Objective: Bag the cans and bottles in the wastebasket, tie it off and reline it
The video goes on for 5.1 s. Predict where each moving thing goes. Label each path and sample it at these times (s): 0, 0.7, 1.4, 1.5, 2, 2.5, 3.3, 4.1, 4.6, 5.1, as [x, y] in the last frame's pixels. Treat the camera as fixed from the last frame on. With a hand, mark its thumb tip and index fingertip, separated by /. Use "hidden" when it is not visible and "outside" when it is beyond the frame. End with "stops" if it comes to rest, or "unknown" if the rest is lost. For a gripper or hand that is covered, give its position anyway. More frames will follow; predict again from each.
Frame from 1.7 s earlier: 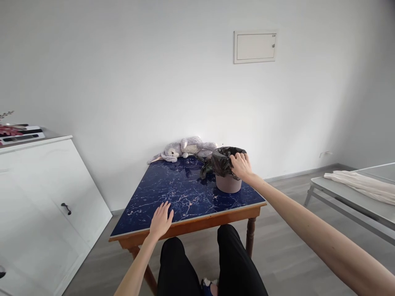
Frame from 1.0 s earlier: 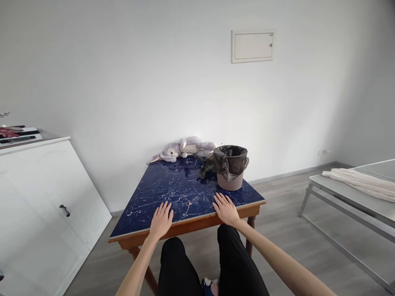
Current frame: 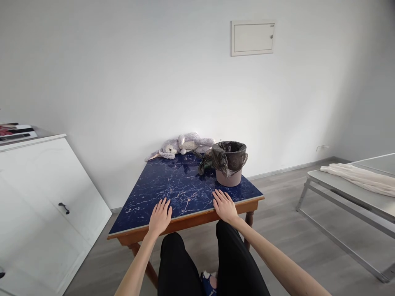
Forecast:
black plastic trash bag: [206, 163] [206, 163] [206, 163] [206, 163] [206, 163] [206, 163] [206, 163] [186, 188] [189, 188] [195, 189]
left hand: [171, 208]/[170, 201] [172, 208]/[170, 200] [172, 208]/[171, 200] [172, 208]/[171, 200] [173, 204]/[171, 196] [172, 197]/[171, 190] [171, 198]/[170, 192] [170, 203]/[172, 198] [175, 203]/[173, 201] unknown
right hand: [215, 200]/[212, 193] [215, 200]/[212, 192] [215, 200]/[212, 192] [215, 200]/[212, 193] [207, 194]/[206, 188] [201, 184]/[201, 176] [197, 192]/[192, 185] [181, 206]/[180, 200] [188, 201]/[190, 202] [197, 203]/[197, 198]

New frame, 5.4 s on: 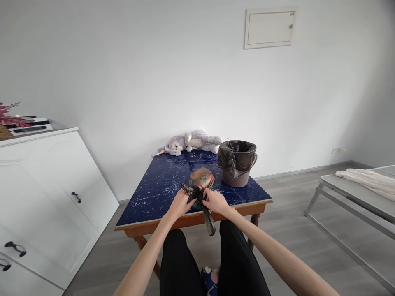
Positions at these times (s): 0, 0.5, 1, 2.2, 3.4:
left hand: [196, 199]/[196, 195] [188, 193]/[188, 196] [194, 197]/[194, 192] [181, 190]/[183, 188] [174, 217]/[175, 202]
right hand: [205, 202]/[204, 198] [206, 196]/[208, 195] [206, 198]/[205, 192] [211, 190]/[212, 191] [213, 213]/[206, 204]

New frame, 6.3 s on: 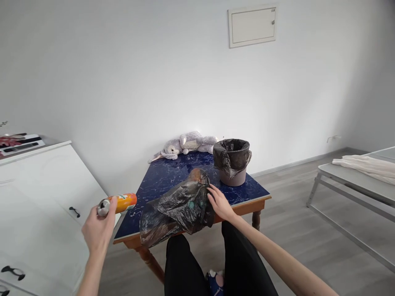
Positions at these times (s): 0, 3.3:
black plastic trash bag: [182, 208] [194, 204]
orange soda can: [120, 203] [156, 188]
right hand: [210, 196]/[207, 188] [221, 192]/[220, 190]

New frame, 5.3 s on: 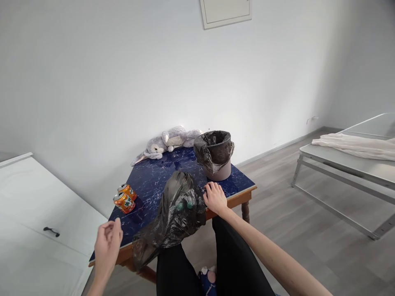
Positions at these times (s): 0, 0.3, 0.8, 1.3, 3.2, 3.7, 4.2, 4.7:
black plastic trash bag: [177, 212] [177, 212] [177, 211] [176, 212] [168, 216] stops
clear water bottle with teal cap: hidden hidden hidden hidden [87, 228] [97, 218] [108, 216] [103, 216]
left hand: [119, 221]/[117, 226] [162, 260]/[167, 262] [180, 220]/[183, 204] [172, 217]/[173, 209] [68, 217]/[52, 215] [81, 204]/[69, 204] [102, 197]/[89, 198] [135, 235]/[133, 254]

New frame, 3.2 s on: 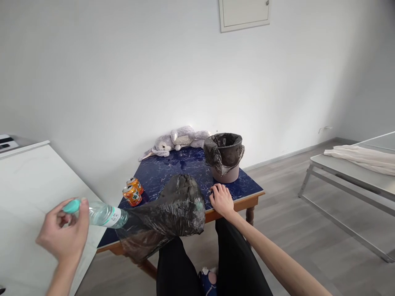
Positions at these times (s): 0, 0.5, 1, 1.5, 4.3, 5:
black plastic trash bag: [174, 212] [175, 213] [175, 212] [175, 213] [189, 210] [189, 225]
clear water bottle with teal cap: [101, 215] [108, 207] [118, 205] [114, 205] stops
left hand: [87, 202]/[72, 198] [96, 191]/[85, 190] [114, 187]/[103, 186] [143, 226]/[140, 245] unknown

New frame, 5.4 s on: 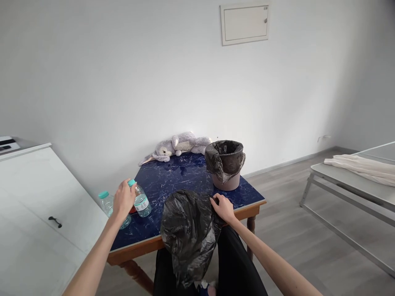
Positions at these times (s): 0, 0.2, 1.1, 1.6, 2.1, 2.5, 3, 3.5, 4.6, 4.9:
black plastic trash bag: [189, 230] [190, 232] [203, 251] [207, 242] [204, 230] [187, 216] [185, 212] [183, 209] [183, 209] [182, 213]
left hand: [136, 184]/[132, 181] [134, 185]/[131, 178] [193, 226]/[198, 218] [204, 232]/[208, 220] [192, 220]/[194, 207] [186, 202]/[189, 194] [176, 203]/[174, 196] [196, 224]/[192, 200] [194, 210]/[195, 202] [193, 205]/[192, 201]
right hand: [212, 198]/[214, 202] [212, 198]/[214, 203] [201, 214]/[198, 208] [205, 204]/[207, 197] [215, 204]/[216, 198] [210, 208]/[208, 203] [213, 207]/[212, 201] [210, 200]/[210, 195] [204, 205]/[202, 197] [202, 205]/[200, 200]

